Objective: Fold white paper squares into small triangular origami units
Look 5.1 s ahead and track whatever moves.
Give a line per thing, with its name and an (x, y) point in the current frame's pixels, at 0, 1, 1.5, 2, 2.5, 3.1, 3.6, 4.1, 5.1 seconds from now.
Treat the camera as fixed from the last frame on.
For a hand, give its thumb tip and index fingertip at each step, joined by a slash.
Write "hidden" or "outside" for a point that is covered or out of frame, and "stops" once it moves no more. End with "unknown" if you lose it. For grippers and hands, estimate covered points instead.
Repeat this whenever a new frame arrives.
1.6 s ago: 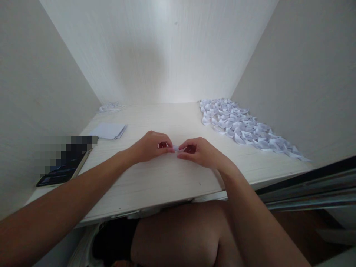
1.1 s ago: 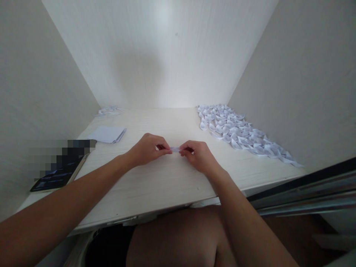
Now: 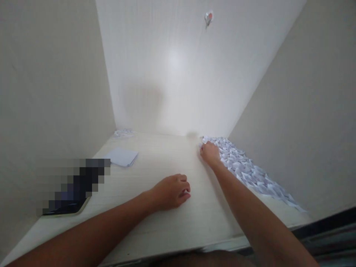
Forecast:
white paper square: hidden hidden hidden hidden hidden hidden hidden (158, 137) (185, 156)
white paper square: hidden hidden hidden hidden hidden hidden hidden (151, 138) (165, 151)
left hand: (188, 194)/(187, 195) (185, 198)/(184, 200) (185, 200)/(183, 201) (186, 199)/(183, 201) (187, 200)/(185, 199) (187, 200)/(186, 201) (187, 200)/(185, 198) (187, 189)/(187, 187) (170, 152)/(165, 149)
right hand: (203, 148)/(201, 149) (112, 164)/(121, 152) (113, 160)/(121, 155) (114, 162)/(124, 157) (117, 162)/(125, 157) (118, 164)/(124, 156) (118, 162)/(118, 146) (162, 139)/(161, 137) (191, 160)/(192, 158)

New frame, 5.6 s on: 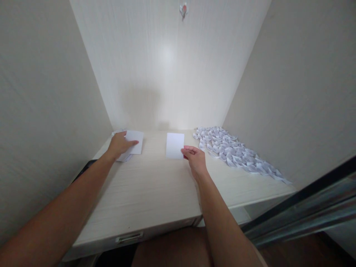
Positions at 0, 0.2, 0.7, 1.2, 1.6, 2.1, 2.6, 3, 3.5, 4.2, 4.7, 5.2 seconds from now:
white paper square: (175, 145) (176, 144) (176, 145) (186, 147) (183, 151) (174, 154) (175, 155) (175, 151) (175, 147) (178, 154) stops
white paper square: (135, 142) (138, 141) (146, 136) (159, 148) (157, 156) (152, 155) (146, 154) stops
white paper square: hidden hidden hidden hidden hidden hidden hidden hidden hidden (168, 154) (128, 148) (123, 152)
left hand: (139, 141)/(133, 136) (143, 140)/(137, 136) (146, 135)/(144, 136) (152, 147)/(158, 147) (165, 159)/(161, 153) (168, 150)/(168, 152) (172, 155)/(174, 155) (178, 161)/(177, 145) (173, 162)/(171, 144) (169, 148)/(164, 138) (124, 144)/(122, 136) (172, 161)/(178, 147)
right hand: (181, 149)/(183, 148) (181, 149)/(184, 147) (180, 148)/(184, 146) (191, 144)/(192, 147) (187, 146)/(190, 147) (176, 148)/(179, 149) (177, 156)/(176, 152) (181, 156)/(177, 155) (182, 158)/(178, 158) (186, 151)/(189, 148) stops

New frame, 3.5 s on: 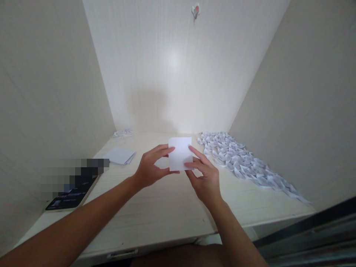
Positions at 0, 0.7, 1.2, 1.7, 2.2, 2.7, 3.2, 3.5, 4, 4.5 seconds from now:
white paper square: (180, 154) (183, 160) (186, 160) (186, 161) (180, 152) (182, 158) (184, 162) (184, 162) (183, 164) (183, 165)
white paper square: hidden (172, 160) (129, 150) (123, 154) stops
left hand: (177, 170)/(176, 149) (173, 154)/(168, 142) (125, 145)/(124, 136) (175, 168)/(183, 153) (178, 162)/(177, 166) (179, 162)/(175, 147) (180, 161)/(177, 154) (181, 161)/(177, 155) stops
right hand: (187, 166)/(183, 166) (192, 158)/(194, 155) (193, 158)/(196, 156) (192, 158)/(196, 156) (188, 160)/(192, 157) (187, 160)/(187, 163) (189, 158)/(193, 160) (189, 159)/(194, 155) (189, 160)/(191, 155) (189, 160)/(190, 159)

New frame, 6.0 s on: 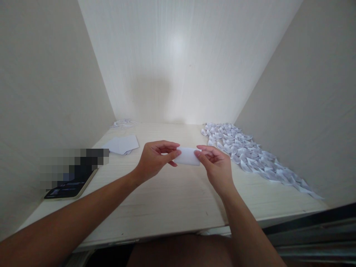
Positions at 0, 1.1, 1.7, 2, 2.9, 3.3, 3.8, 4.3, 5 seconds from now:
white paper square: (187, 156) (182, 168) (184, 168) (186, 163) (186, 159) (186, 160) (186, 159) stops
left hand: (183, 152)/(181, 147) (184, 161)/(183, 158) (186, 156)/(182, 145) (186, 154)/(182, 145) (183, 152)/(180, 143) (184, 155)/(181, 147) (185, 158)/(183, 148) (183, 160)/(183, 149) (183, 163)/(183, 148)
right hand: (195, 151)/(196, 147) (183, 162)/(182, 170) (183, 160)/(183, 169) (186, 155)/(185, 164) (188, 153)/(183, 159) (189, 153)/(185, 160) (188, 153)/(186, 159) (188, 152)/(185, 158) (190, 151)/(188, 159)

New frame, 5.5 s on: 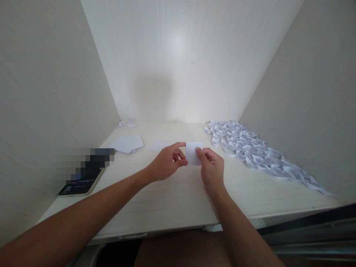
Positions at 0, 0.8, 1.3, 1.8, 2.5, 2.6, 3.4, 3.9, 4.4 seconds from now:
white paper square: (194, 154) (194, 153) (194, 154) (194, 155) (191, 146) (191, 146) (192, 149) (193, 150) (194, 153)
left hand: (189, 162)/(189, 147) (191, 164)/(186, 150) (187, 161)/(194, 158) (188, 161)/(193, 158) (184, 154)/(188, 150) (184, 154)/(188, 149) (189, 151)/(188, 143) (192, 151)/(189, 145) (195, 153)/(190, 147)
right hand: (197, 147)/(195, 156) (197, 147)/(196, 158) (197, 147)/(196, 155) (195, 149)/(193, 154) (197, 155)/(195, 151) (196, 154)/(195, 153) (194, 151)/(197, 154) (195, 149)/(200, 153) (197, 149)/(199, 148)

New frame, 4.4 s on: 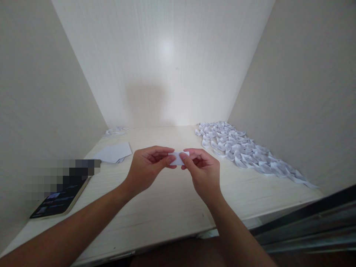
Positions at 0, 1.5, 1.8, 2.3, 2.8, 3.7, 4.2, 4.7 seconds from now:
white paper square: (178, 158) (177, 159) (174, 166) (175, 167) (178, 164) (179, 162) (179, 161) (179, 158)
left hand: (178, 157)/(175, 152) (176, 153)/(175, 155) (176, 159)/(175, 162) (176, 162)/(175, 163) (178, 163)/(177, 164) (177, 161)/(173, 163) (175, 157)/(174, 162) (178, 157)/(175, 158)
right hand: (181, 154)/(183, 152) (182, 155)/(182, 159) (177, 163)/(177, 170) (176, 164)/(177, 171) (180, 161)/(179, 168) (181, 158)/(179, 163) (181, 157)/(181, 163) (181, 154)/(180, 159)

